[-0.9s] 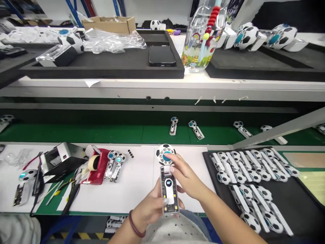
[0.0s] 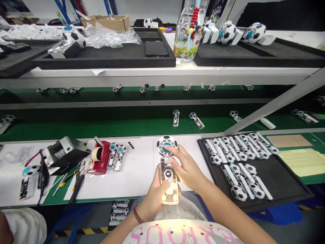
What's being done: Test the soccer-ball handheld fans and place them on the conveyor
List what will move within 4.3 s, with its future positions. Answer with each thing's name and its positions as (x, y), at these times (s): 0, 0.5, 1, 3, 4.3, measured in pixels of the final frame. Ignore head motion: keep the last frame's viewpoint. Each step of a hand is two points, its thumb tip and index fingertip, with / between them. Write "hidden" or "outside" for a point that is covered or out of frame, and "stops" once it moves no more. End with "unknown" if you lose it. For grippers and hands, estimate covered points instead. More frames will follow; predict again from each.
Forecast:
soccer-ball handheld fan: (169, 170) (168, 171) (171, 173) (177, 172) (164, 114)
left hand: (171, 178)/(170, 167) (171, 179)/(169, 168) (174, 187)/(171, 168) (149, 194)/(150, 188) (149, 186)/(147, 191)
right hand: (171, 158)/(163, 147) (170, 160)/(163, 147) (167, 160)/(166, 147) (175, 167)/(175, 167) (185, 185)/(185, 187)

